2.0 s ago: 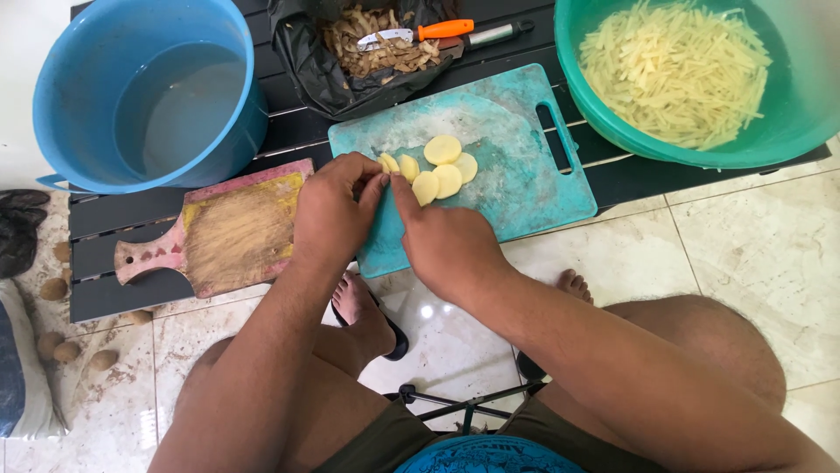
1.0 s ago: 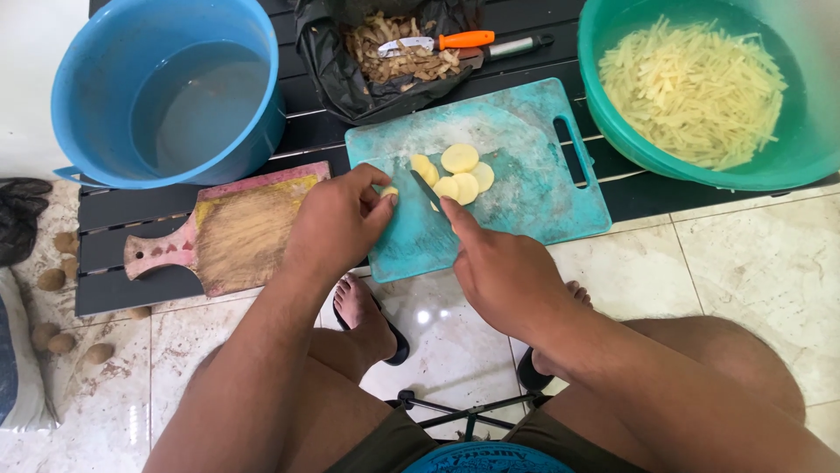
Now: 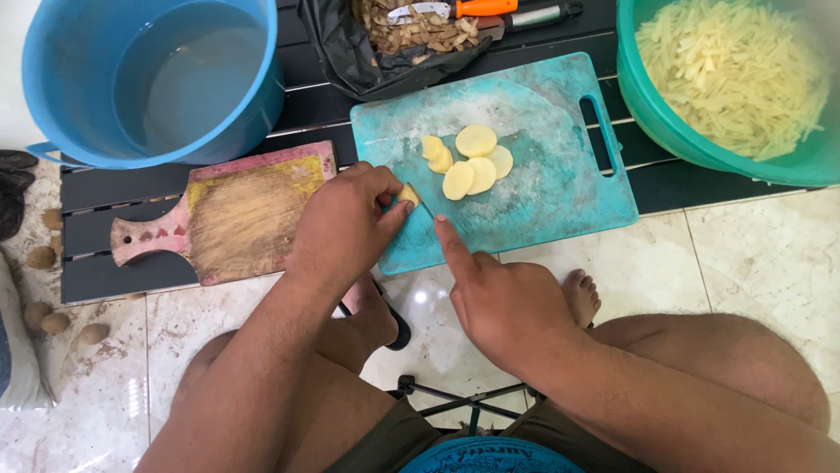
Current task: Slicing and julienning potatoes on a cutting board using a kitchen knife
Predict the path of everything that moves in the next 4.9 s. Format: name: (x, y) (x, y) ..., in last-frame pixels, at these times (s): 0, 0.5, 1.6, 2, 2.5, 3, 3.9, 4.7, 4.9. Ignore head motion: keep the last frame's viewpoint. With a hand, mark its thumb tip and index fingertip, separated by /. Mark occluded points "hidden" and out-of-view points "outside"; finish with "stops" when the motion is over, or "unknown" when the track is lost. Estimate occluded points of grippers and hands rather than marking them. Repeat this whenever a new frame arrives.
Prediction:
small kitchen knife with orange handle: (432, 215) (423, 216) (420, 208) (432, 204) (423, 210) (426, 210) (419, 207) (415, 205) (421, 209)
right hand: (468, 278)/(444, 222) (462, 289)/(432, 224) (445, 281)/(429, 217) (463, 270)/(444, 213) (455, 280)/(436, 220) (458, 276)/(438, 219) (446, 276)/(431, 214) (445, 273)/(428, 214) (452, 278)/(435, 218)

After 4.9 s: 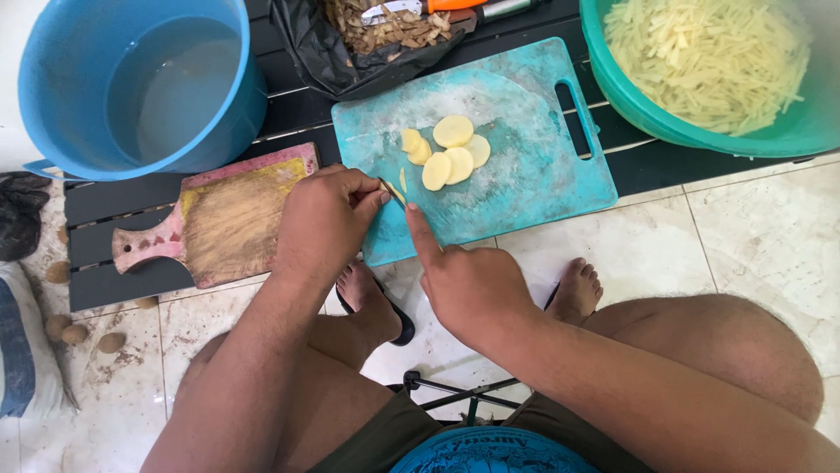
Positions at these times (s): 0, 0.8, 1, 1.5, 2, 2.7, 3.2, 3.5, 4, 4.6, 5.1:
small kitchen knife with orange handle: (402, 204) (397, 204) (397, 199) (400, 207) (403, 202) (395, 205) (407, 202) (426, 183) (428, 181) (434, 209) (447, 189)
small thick potato slice: (411, 139) (411, 139) (411, 139) (411, 139) (411, 139) (411, 139) (411, 139) (411, 139) (411, 139) (412, 137) (375, 141)
left hand: (379, 195)/(378, 188) (377, 196)/(377, 191) (378, 196)/(378, 190) (375, 195)/(377, 189) (374, 195)/(377, 191) (375, 196)/(377, 192) (374, 191)/(377, 184) (397, 176)/(399, 170) (417, 182)/(422, 174) (396, 147)/(412, 127) (372, 154)/(372, 119)
right hand: (435, 270)/(416, 212) (433, 272)/(414, 218) (433, 263)/(412, 209) (436, 274)/(412, 216) (435, 266)/(417, 209) (431, 268)/(407, 215) (444, 266)/(426, 210) (464, 241)/(441, 190) (472, 223)/(438, 183) (478, 248)/(445, 215) (487, 231)/(458, 191)

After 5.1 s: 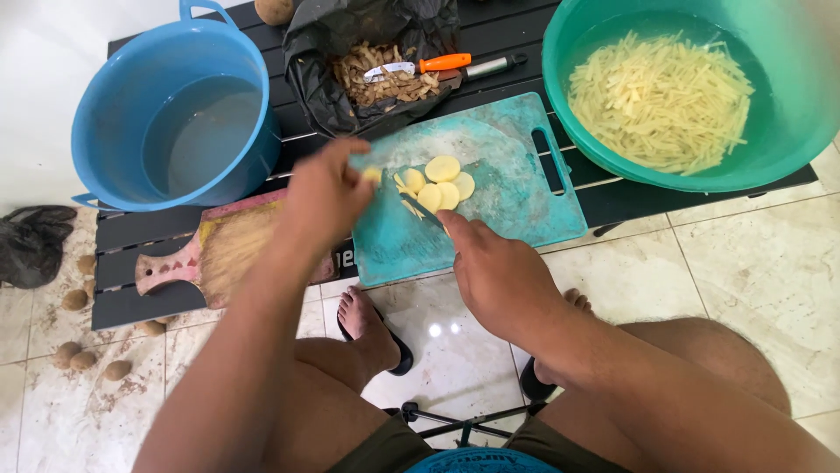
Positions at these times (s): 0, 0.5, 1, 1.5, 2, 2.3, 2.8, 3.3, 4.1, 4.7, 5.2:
small kitchen knife with orange handle: (432, 217) (411, 222) (405, 226) (404, 231) (403, 230) (401, 231) (407, 228) (399, 229) stops
small thick potato slice: (371, 176) (380, 219) stops
left hand: (369, 187)/(370, 157) (379, 235)/(369, 219) (388, 228)/(379, 215) stops
right hand: (467, 254)/(442, 219) (446, 267)/(423, 229) (447, 276)/(420, 232) (437, 286)/(413, 240) (437, 284)/(412, 236) (442, 287)/(409, 237) (440, 278)/(413, 232) (430, 283)/(409, 238) (430, 283)/(407, 237) (433, 281)/(411, 235) (428, 283)/(404, 238)

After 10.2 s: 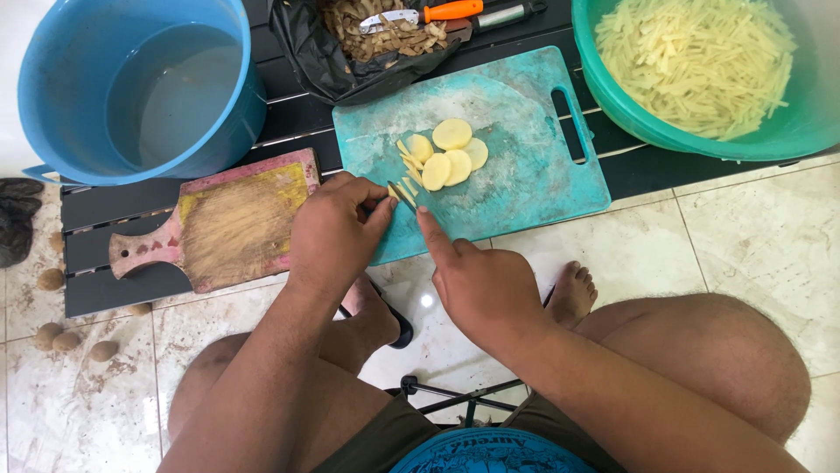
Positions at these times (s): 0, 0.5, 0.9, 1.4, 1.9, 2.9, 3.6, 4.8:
small kitchen knife with orange handle: (412, 208) (407, 207) (405, 207) (412, 205) (410, 209) (426, 197) (438, 203) (439, 202)
small thick potato slice: (392, 192) (392, 194) (393, 192) (394, 190) (395, 191) (409, 181) hidden hidden
thin oval potato slice: (420, 147) (420, 147) (420, 147) (420, 147) (420, 147) (420, 147) (420, 147) (390, 150)
left hand: (391, 203)/(385, 197) (390, 204)/(385, 198) (390, 203)/(385, 199) (391, 203)/(387, 203) (391, 203)/(387, 202) (394, 186)/(393, 181) (396, 198)/(414, 185) (379, 156)/(397, 141)
right hand: (448, 262)/(424, 213) (444, 265)/(421, 210) (439, 270)/(417, 216) (445, 264)/(426, 208) (442, 267)/(421, 212) (459, 245)/(432, 200) (475, 246)/(448, 215) (467, 239)/(442, 206)

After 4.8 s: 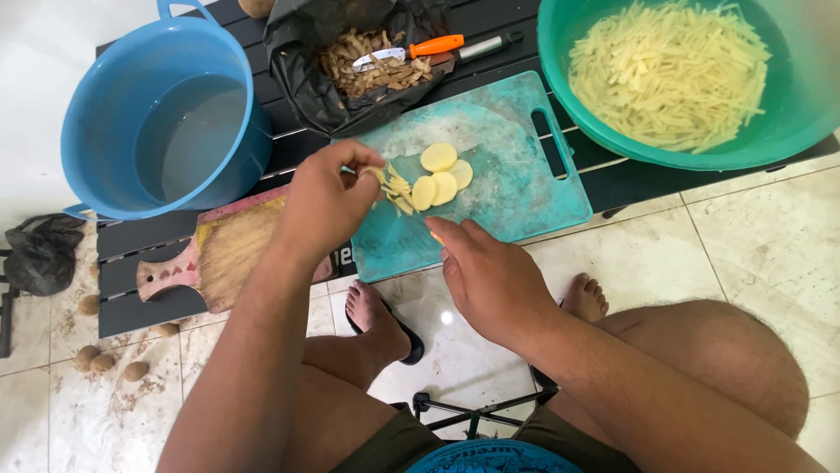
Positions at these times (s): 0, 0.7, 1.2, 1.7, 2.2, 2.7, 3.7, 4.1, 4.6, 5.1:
small kitchen knife with orange handle: (423, 221) (417, 223) (401, 248) (413, 223) (403, 230) (400, 237) (395, 240) (394, 238) (403, 231) (389, 236)
small half-round potato slice: (373, 175) (358, 222) (355, 219) (362, 223) (363, 223) (375, 222) stops
thin oval potato slice: (378, 175) (379, 221) (374, 215) (390, 188) stops
left hand: (366, 182)/(384, 166) (360, 227)/(364, 219) (356, 222)/(360, 212) (363, 239)/(373, 209) (362, 247)/(353, 213) (379, 235)/(366, 225) stops
right hand: (449, 254)/(426, 224) (448, 252)/(423, 223) (440, 273)/(414, 246) (447, 253)/(424, 219) (442, 270)/(409, 231) (437, 295)/(412, 243) (433, 301)/(404, 247) (430, 300)/(404, 245) (438, 291)/(413, 237) (423, 294)/(399, 242)

